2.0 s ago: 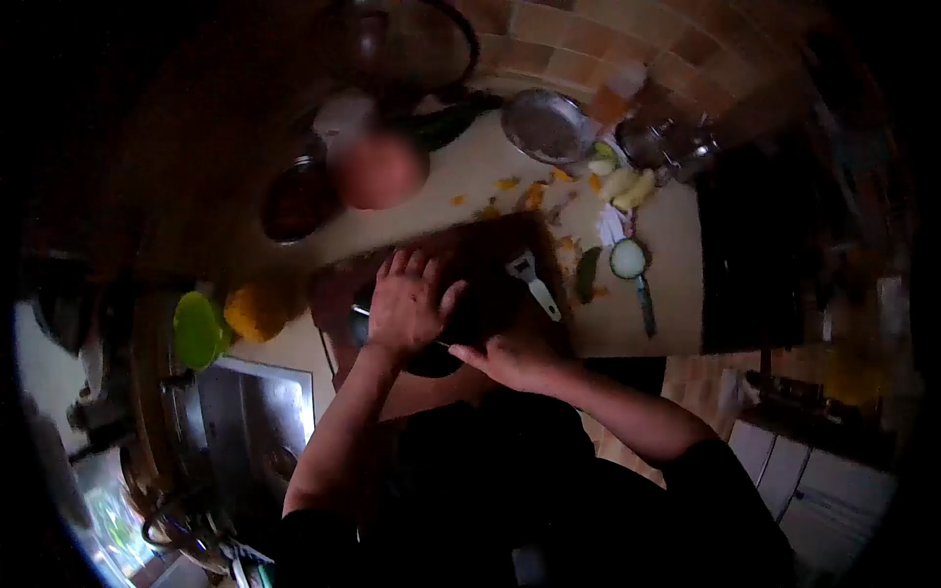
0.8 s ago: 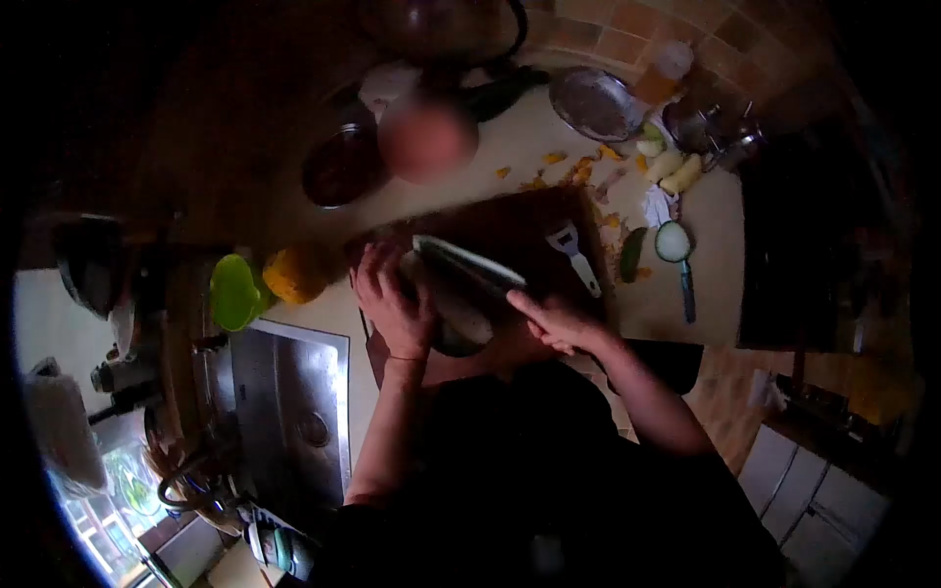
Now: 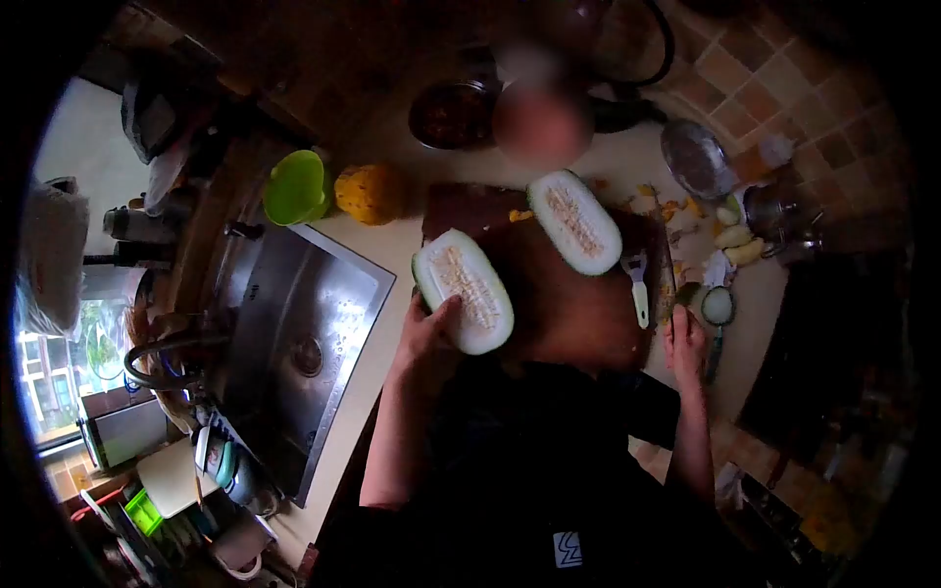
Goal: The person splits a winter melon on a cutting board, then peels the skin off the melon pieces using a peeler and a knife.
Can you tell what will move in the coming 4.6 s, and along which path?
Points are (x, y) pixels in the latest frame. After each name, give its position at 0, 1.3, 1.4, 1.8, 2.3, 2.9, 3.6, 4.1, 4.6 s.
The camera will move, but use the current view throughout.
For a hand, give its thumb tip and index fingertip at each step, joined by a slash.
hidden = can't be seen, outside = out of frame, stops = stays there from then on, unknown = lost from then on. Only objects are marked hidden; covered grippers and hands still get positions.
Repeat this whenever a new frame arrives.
winter melon half: (463, 291) (457, 292) (454, 288) (450, 231) (454, 199) stops
winter melon half: (575, 222) (575, 222) (575, 222) (575, 222) (569, 225) (556, 302) (566, 309) (546, 305) (551, 311)
peeler with pale green handle: (638, 290) (638, 290) (638, 290) (638, 290) (638, 290) (638, 290) (638, 290) (639, 282) (611, 309)
left hand: (451, 296)/(445, 282) (444, 296)/(441, 289) (442, 290)/(436, 285) (435, 234)/(430, 233) (409, 236)/(404, 233) (538, 324)/(535, 295) (540, 337)/(532, 297) (511, 308)/(545, 286) (531, 347)/(548, 301)
right hand: (679, 304)/(666, 333) (668, 308)/(685, 308) (667, 311)/(684, 308) (651, 275)/(661, 268) (587, 240)/(600, 231) (560, 329)/(571, 311) (576, 334)/(584, 325) (631, 297)/(649, 285) (605, 321)/(618, 316)

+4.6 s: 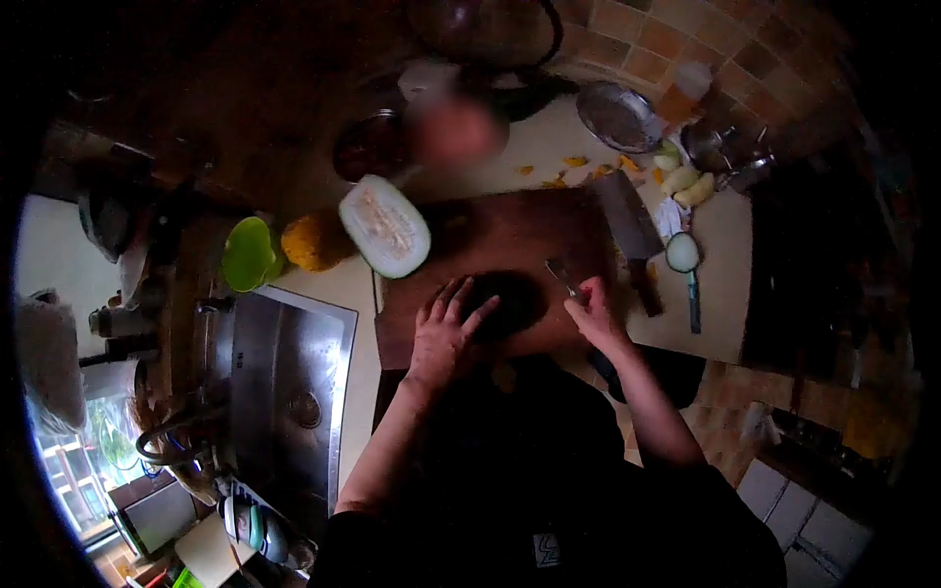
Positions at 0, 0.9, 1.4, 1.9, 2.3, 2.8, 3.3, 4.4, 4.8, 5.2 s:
winter melon half: (496, 306) (538, 294) (543, 295) (552, 292) (553, 265) (504, 289) (451, 318) (439, 309) (480, 305) (514, 275)
peeler with pale green handle: (569, 287) (576, 296) (580, 308) (584, 313) (589, 281) (556, 297) (520, 310) (517, 308) (545, 293) (545, 262)
left hand: (493, 346)/(494, 296) (538, 294)/(494, 272) (533, 293)/(507, 281) (550, 290)/(534, 260) (555, 300)/(540, 259) (512, 318)/(493, 281) (446, 353)/(425, 320) (430, 307)/(400, 293) (491, 333)/(447, 281) (504, 260)/(484, 235)
right hand: (566, 300)/(579, 292) (567, 296)/(575, 290) (553, 305)/(573, 302) (569, 304)/(566, 300) (570, 291)/(577, 272) (536, 305)/(546, 279) (514, 322)/(523, 299) (515, 315)/(521, 303) (545, 299)/(549, 290) (550, 267)/(555, 256)

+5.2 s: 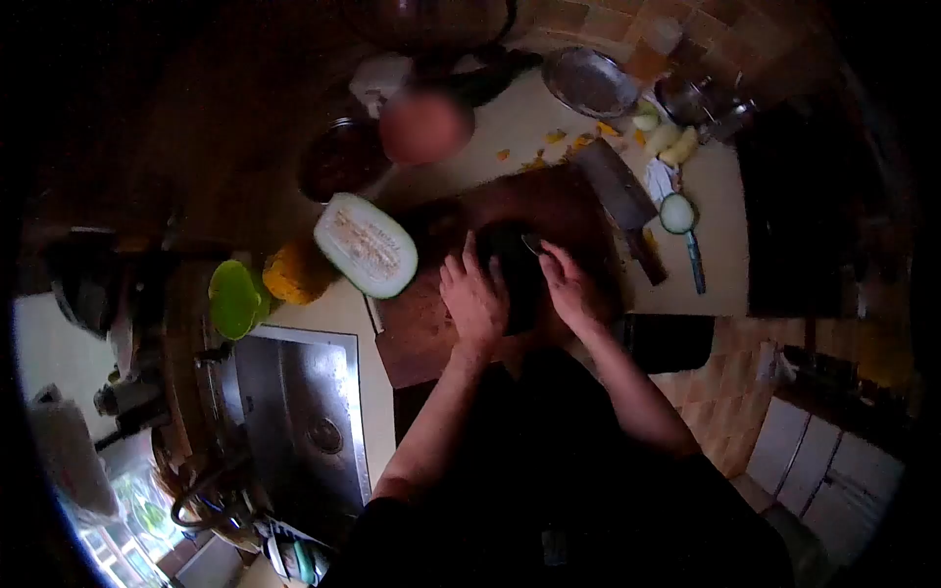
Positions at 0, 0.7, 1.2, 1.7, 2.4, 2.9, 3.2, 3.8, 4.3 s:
peeler with pale green handle: (540, 251) (533, 250) (532, 305) (534, 255) (543, 271) (539, 322) (527, 358) (549, 233) (586, 316)
left hand: (497, 258)/(471, 234) (499, 244)/(476, 225) (497, 244)/(477, 225) (488, 242)/(471, 229) (496, 236)/(468, 222) (502, 240)/(475, 225) (495, 239)/(478, 222) (483, 237)/(471, 225) (485, 238)/(474, 225)
right hand: (546, 256)/(548, 243) (539, 262)/(541, 247) (534, 322)/(535, 301) (541, 267)/(539, 250) (542, 288)/(545, 266) (537, 339)/(540, 317) (536, 371)/(536, 351) (550, 246)/(559, 223) (588, 301)/(569, 305)

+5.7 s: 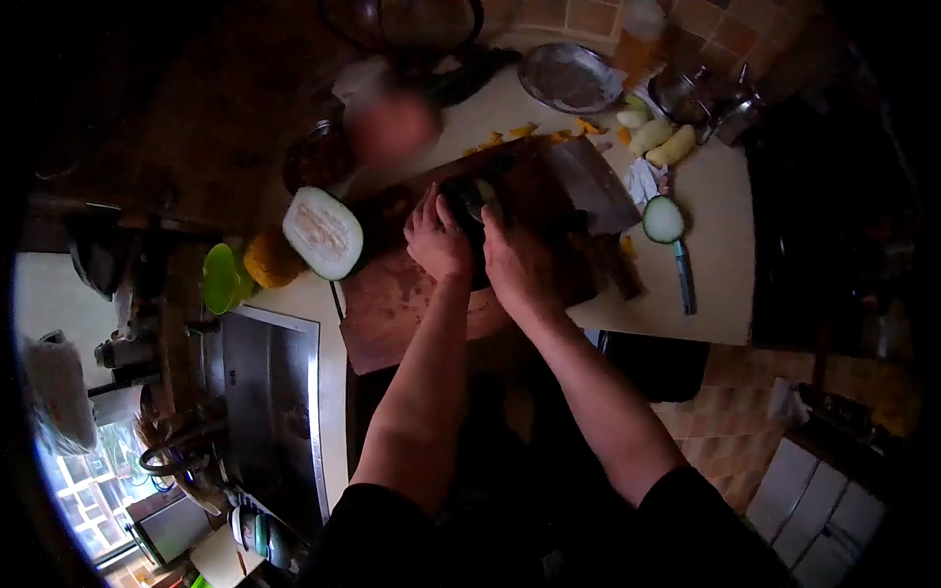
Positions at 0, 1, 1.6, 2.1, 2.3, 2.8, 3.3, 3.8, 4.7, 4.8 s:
winter melon half: (469, 228) (483, 231) (487, 233) (470, 230) (451, 230) (450, 230) (451, 237) (454, 248) stops
peeler with pale green handle: (485, 210) (503, 268) (551, 252) (523, 212) (500, 198) (481, 203) (483, 261) (521, 234) (479, 215) (486, 227)
left hand: (439, 198)/(434, 184) (443, 200)/(435, 188) (449, 198)/(440, 187) (478, 216)/(429, 183) (448, 219)/(420, 183) (444, 213)/(423, 183) (447, 214)/(421, 185) (447, 227)/(435, 195) (425, 237)/(423, 214) (430, 239)/(431, 217)
right hand: (489, 232)/(488, 205) (502, 303)/(506, 266) (548, 266)/(548, 250) (528, 216)/(523, 208) (504, 203)/(499, 198) (479, 209)/(476, 198) (487, 274)/(484, 257) (527, 246)/(526, 233) (488, 228)/(488, 213) (496, 235)/(497, 220)

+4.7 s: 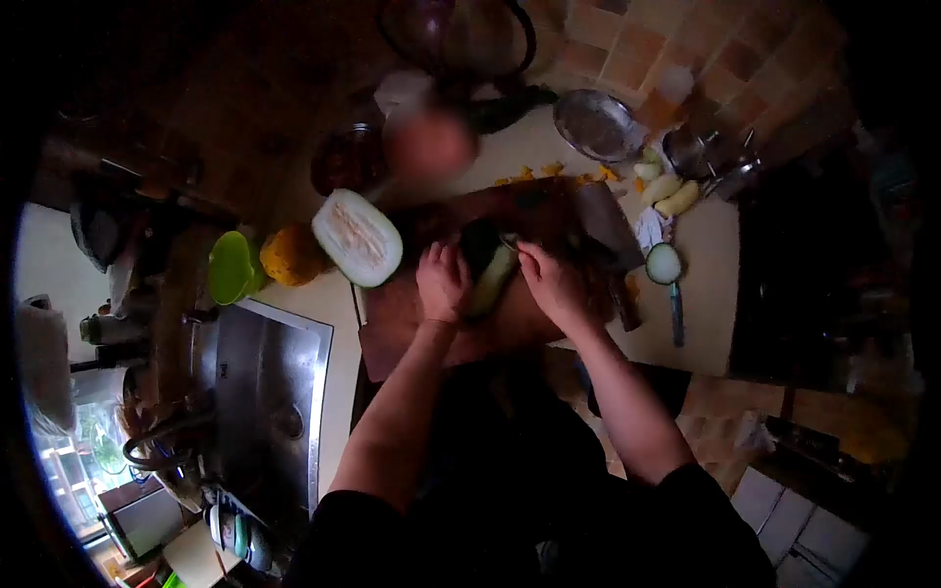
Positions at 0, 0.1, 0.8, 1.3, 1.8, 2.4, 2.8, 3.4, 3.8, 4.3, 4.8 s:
winter melon half: (482, 269) (483, 272) (487, 274) (476, 260) (473, 259) (475, 256) (474, 245) (466, 244) (470, 243) (480, 246) (480, 246)
peeler with pale green handle: (515, 244) (520, 256) (533, 300) (522, 284) (476, 212) (508, 265) (469, 204) (474, 211) (478, 219) (496, 231) (513, 270)
left hand: (460, 257)/(460, 236) (463, 260)/(467, 239) (449, 247)/(437, 226) (459, 215)/(454, 192) (455, 199)/(458, 192) (450, 198)/(449, 192) (455, 235)/(445, 222) (450, 235)/(441, 223) (451, 238)/(442, 225) (457, 241)/(449, 228) (456, 244)/(447, 229)
right hand: (522, 258)/(521, 244) (529, 264)/(529, 251) (537, 316)/(540, 296) (520, 295)/(529, 275) (480, 219)/(481, 209) (512, 278)/(511, 262) (480, 213)/(476, 203) (479, 222)/(478, 205) (482, 233)/(479, 214) (501, 251)/(497, 230) (517, 291)/(514, 268)

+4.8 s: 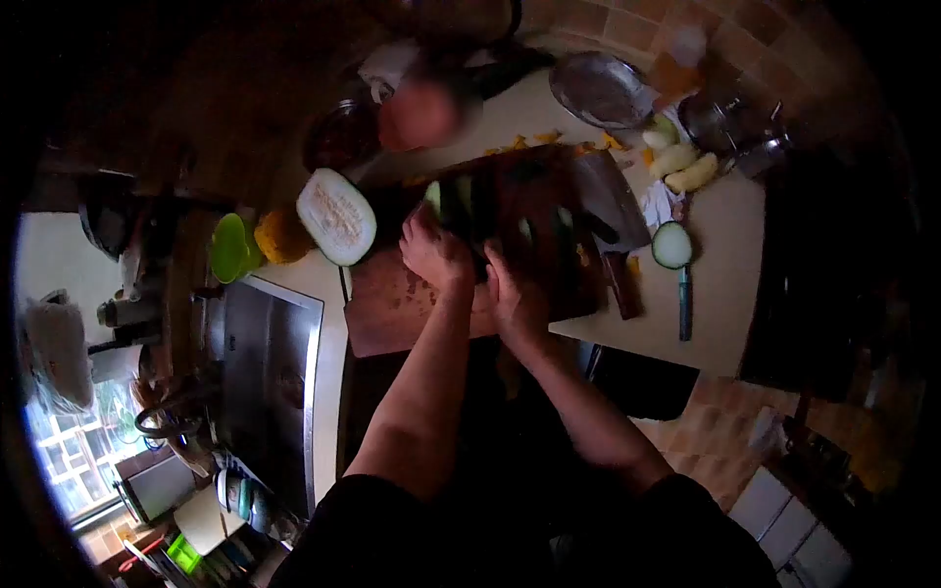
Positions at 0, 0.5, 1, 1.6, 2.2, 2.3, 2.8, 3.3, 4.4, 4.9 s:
peeler with pale green handle: (488, 248) (504, 269) (489, 197) (475, 180) (491, 210) (497, 232) (511, 301) (463, 177) (475, 195) (480, 233)
left hand: (433, 221)/(426, 204) (434, 210)/(429, 203) (439, 207)/(425, 202) (453, 204)/(429, 204) (450, 205)/(430, 205) (448, 204)/(429, 204) (441, 206)/(430, 203) (435, 231)/(425, 219) (441, 231)/(432, 221) (436, 208)/(435, 200)
right hand: (492, 271)/(490, 247) (510, 284)/(509, 264) (493, 200)/(491, 191) (480, 189)/(478, 178) (495, 225)/(493, 211) (497, 246)/(496, 230) (512, 318)/(515, 296) (469, 190)/(474, 183) (479, 232)/(483, 198) (484, 268)/(486, 236)

